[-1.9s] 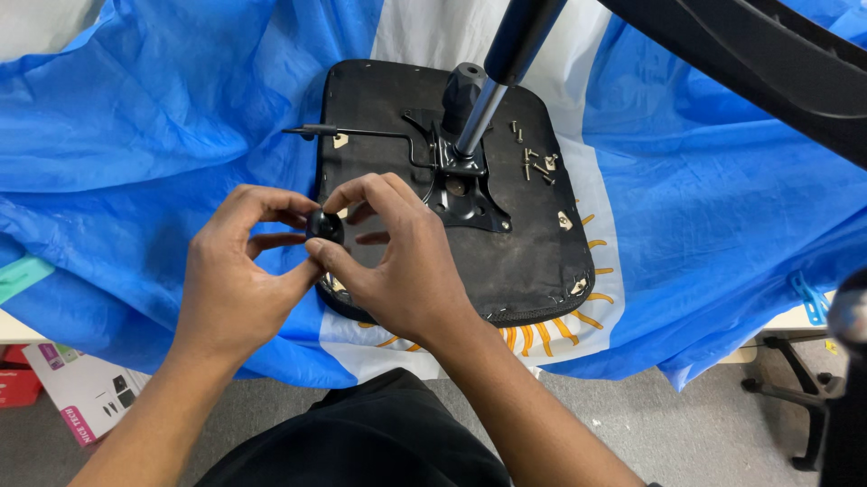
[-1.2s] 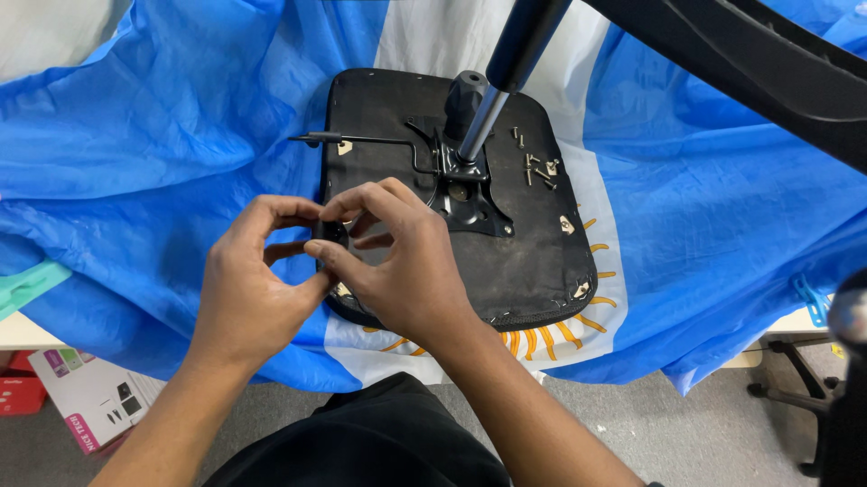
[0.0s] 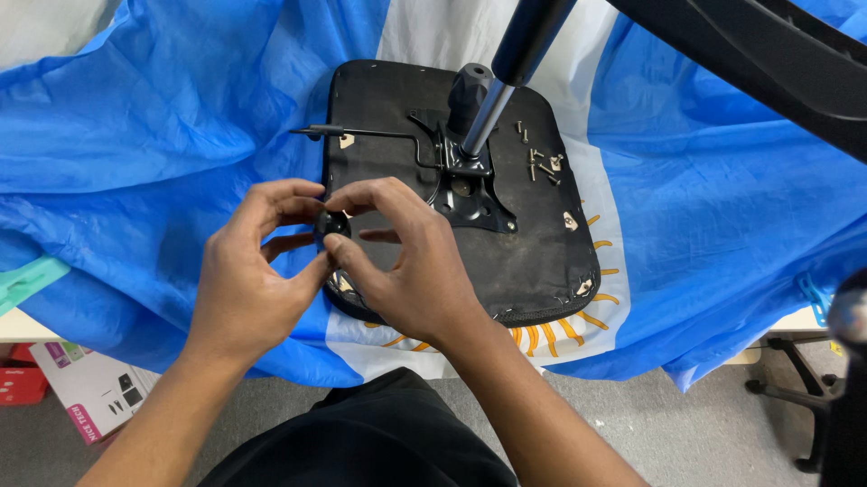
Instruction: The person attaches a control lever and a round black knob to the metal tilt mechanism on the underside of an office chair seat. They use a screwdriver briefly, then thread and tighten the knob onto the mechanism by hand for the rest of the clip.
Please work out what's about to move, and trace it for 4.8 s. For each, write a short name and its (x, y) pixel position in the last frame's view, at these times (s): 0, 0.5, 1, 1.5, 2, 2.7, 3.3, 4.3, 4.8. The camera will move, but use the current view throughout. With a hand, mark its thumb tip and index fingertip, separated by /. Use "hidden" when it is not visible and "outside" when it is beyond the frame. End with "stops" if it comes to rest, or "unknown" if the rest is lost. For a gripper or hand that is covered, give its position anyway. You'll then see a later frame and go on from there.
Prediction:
right hand: (326, 243)/(328, 206) (332, 235)/(335, 196) (348, 232)/(333, 209) (332, 244)/(315, 204) (331, 241)/(334, 202) (331, 234)/(320, 198) (329, 240)/(333, 202) (327, 238)/(329, 203) (324, 234)/(325, 195)

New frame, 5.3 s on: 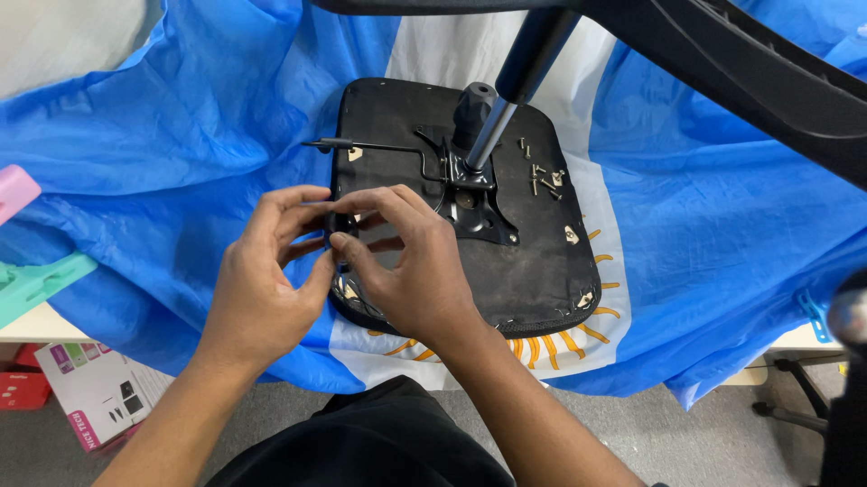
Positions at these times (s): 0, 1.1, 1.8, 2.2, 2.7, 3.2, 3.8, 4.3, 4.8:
left hand: (340, 250)/(325, 192) (351, 268)/(328, 219) (347, 251)/(332, 202) (344, 249)/(334, 209) (337, 247)/(321, 190) (339, 250)/(319, 206) (338, 245)/(319, 188) (341, 247)/(328, 195) (346, 245)/(324, 197)

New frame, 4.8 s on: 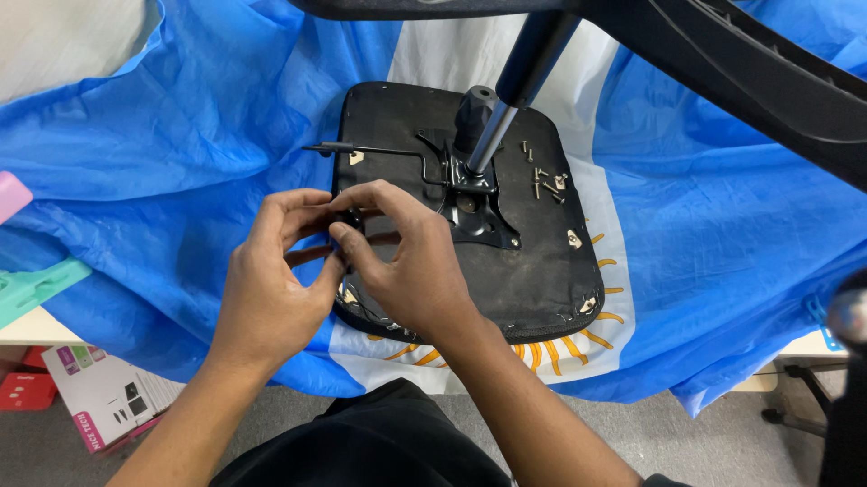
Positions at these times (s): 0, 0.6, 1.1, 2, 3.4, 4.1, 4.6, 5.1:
left hand: (348, 246)/(327, 198) (352, 258)/(332, 212) (351, 254)/(339, 207) (357, 249)/(346, 210) (353, 246)/(335, 191) (356, 255)/(334, 222) (351, 258)/(329, 217) (352, 250)/(342, 214)
right hand: (328, 234)/(337, 208) (326, 242)/(337, 209) (328, 245)/(344, 211) (341, 232)/(349, 206) (349, 235)/(349, 220) (340, 247)/(346, 216) (334, 256)/(341, 218) (340, 246)/(351, 218)

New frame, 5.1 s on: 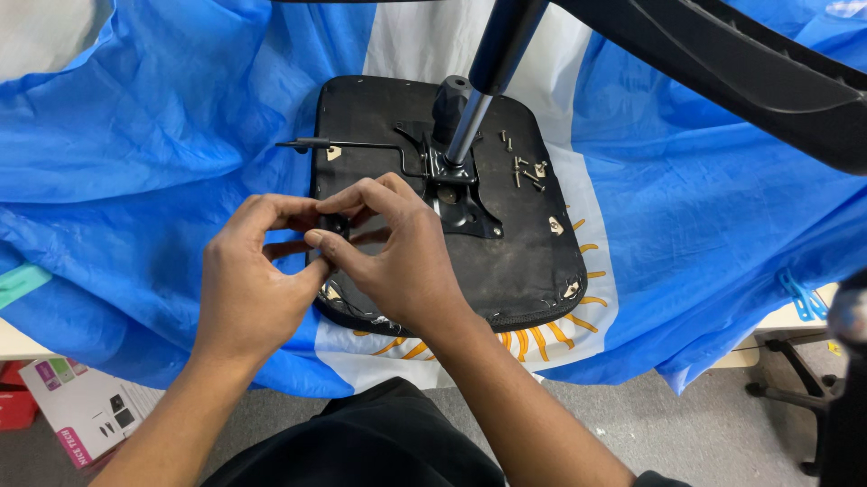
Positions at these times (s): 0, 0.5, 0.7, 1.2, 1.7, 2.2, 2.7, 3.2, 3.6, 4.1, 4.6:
round black knob: (332, 226) (325, 229) (321, 218) (320, 214) (317, 215) (320, 217) (319, 219) (317, 219) (327, 214) (316, 215) (316, 219)
left hand: (329, 245)/(316, 208) (323, 246)/(318, 206) (327, 242)/(301, 183) (326, 241)/(298, 192) (324, 241)/(295, 186) (326, 243)/(297, 187) (326, 240)/(295, 198) (324, 241)/(302, 192) (326, 241)/(312, 194) (317, 243)/(299, 184) (324, 247)/(299, 176)
right hand: (314, 240)/(324, 212) (307, 245)/(321, 214) (314, 232)/(317, 199) (310, 229)/(311, 196) (305, 227)/(309, 197) (310, 229)/(296, 199) (307, 231)/(296, 198) (313, 236)/(302, 193) (312, 229)/(311, 196) (306, 234)/(303, 201) (307, 233)/(320, 204)

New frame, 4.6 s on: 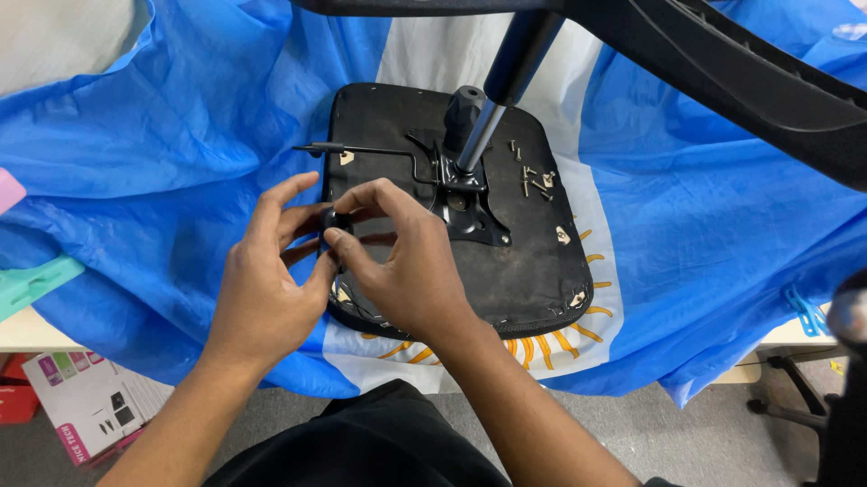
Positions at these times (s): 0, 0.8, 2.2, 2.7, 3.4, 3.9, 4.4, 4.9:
round black knob: (335, 222) (341, 234) (346, 225) (343, 228) (352, 232) (345, 235) (351, 230) (348, 224)
left hand: (341, 250)/(319, 180) (343, 261)/(319, 202) (352, 251)/(332, 207) (353, 257)/(333, 197) (348, 255)/(336, 217) (346, 252)/(338, 208) (354, 253)/(341, 210) (347, 249)/(328, 201)
right hand: (326, 236)/(338, 208) (322, 245)/(333, 220) (346, 240)/(336, 206) (334, 243)/(341, 210) (334, 243)/(349, 213) (329, 245)/(349, 215) (336, 241)/(350, 213) (337, 241)/(346, 209)

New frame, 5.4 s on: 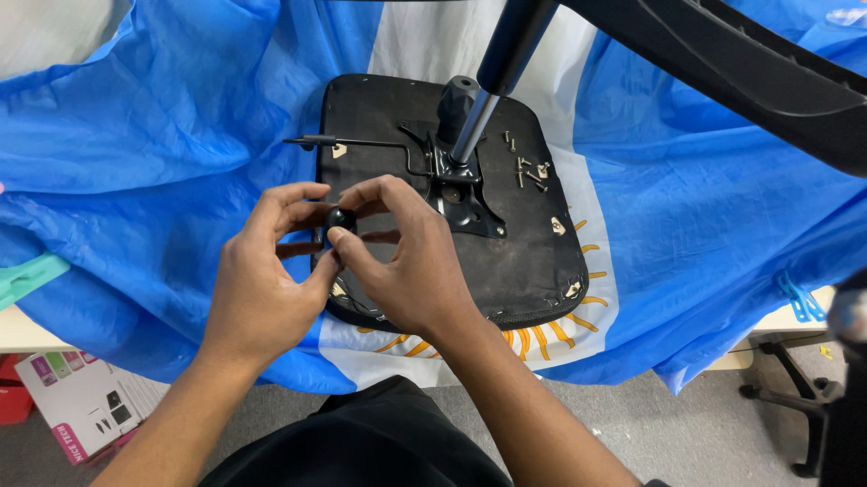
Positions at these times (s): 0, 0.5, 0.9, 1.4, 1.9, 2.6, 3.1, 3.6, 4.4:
left hand: (339, 249)/(324, 194) (338, 247)/(323, 194) (342, 250)/(328, 205) (342, 251)/(328, 216) (341, 257)/(318, 193) (339, 250)/(318, 220) (337, 256)/(325, 220) (338, 256)/(324, 211) (342, 257)/(324, 204)
right hand: (329, 235)/(339, 207) (328, 233)/(337, 204) (324, 241)/(339, 213) (333, 244)/(339, 212) (330, 247)/(339, 215) (328, 246)/(337, 213) (323, 249)/(337, 218) (321, 248)/(332, 215) (322, 242)/(321, 212)

